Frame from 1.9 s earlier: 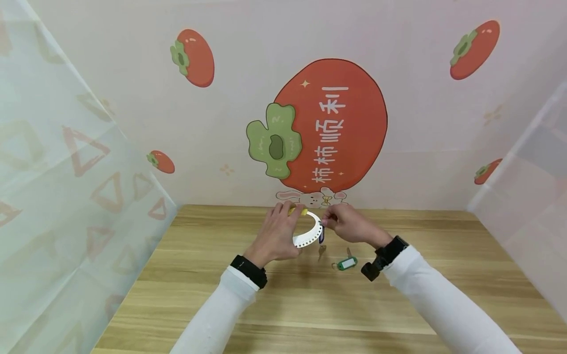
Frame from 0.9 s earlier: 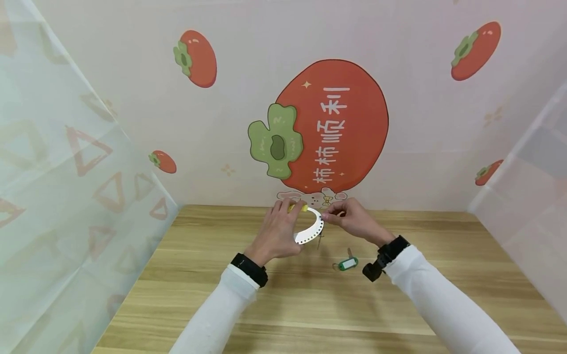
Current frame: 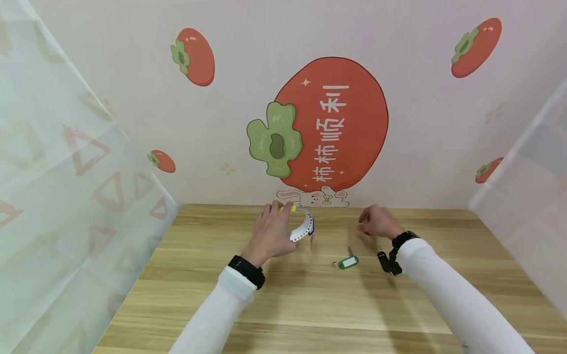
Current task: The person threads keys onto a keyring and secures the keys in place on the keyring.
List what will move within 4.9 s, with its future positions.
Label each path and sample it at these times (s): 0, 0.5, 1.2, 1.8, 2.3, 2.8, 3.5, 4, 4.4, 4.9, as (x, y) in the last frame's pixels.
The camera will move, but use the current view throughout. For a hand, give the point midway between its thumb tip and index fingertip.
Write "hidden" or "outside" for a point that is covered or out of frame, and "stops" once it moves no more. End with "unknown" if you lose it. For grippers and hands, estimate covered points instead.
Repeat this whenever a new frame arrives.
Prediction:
key with red tag: (367, 233) (367, 225) (366, 214) (346, 219) (324, 235) (319, 233) (318, 240) (315, 234) stops
right hand: (357, 226) (364, 231) (370, 202) (345, 202) (323, 219) (319, 221) (316, 224) (316, 218) (316, 220) (315, 223)

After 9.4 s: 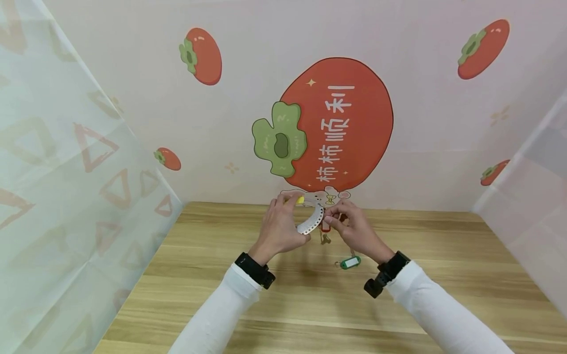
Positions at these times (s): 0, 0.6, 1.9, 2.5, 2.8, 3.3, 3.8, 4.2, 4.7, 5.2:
key with red tag: (326, 229) (322, 229) (318, 230) (319, 230) (317, 231) (318, 228) (318, 229) (318, 231) (316, 232) (316, 235)
key with green tag: (350, 263) (350, 263) (350, 263) (348, 262) (347, 261) (335, 240) (325, 238) stops
right hand: (321, 221) (319, 221) (332, 260) (338, 265) (339, 256) (335, 233) (324, 227) (322, 224) stops

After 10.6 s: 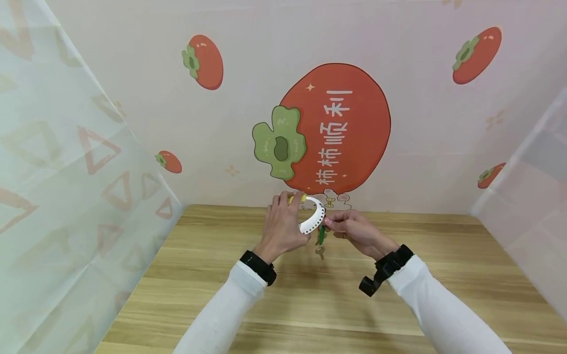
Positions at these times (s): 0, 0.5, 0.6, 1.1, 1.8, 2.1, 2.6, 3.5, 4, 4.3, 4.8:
key with green tag: (322, 236) (321, 234) (322, 234) (322, 235) (325, 237) (323, 233) (320, 234) (332, 217) (331, 215) (332, 216) (335, 220)

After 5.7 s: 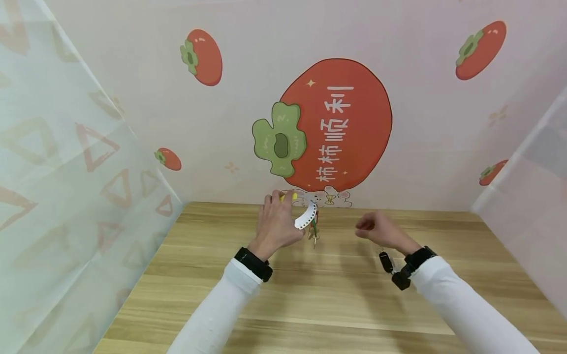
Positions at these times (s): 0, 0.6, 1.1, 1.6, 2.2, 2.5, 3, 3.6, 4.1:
key with black tag: (386, 263) (386, 264) (378, 261) (366, 242) (352, 227) (343, 231) (328, 240) stops
right hand: (352, 232) (375, 256) (367, 247) (360, 230) (351, 214) (343, 218) (326, 227) stops

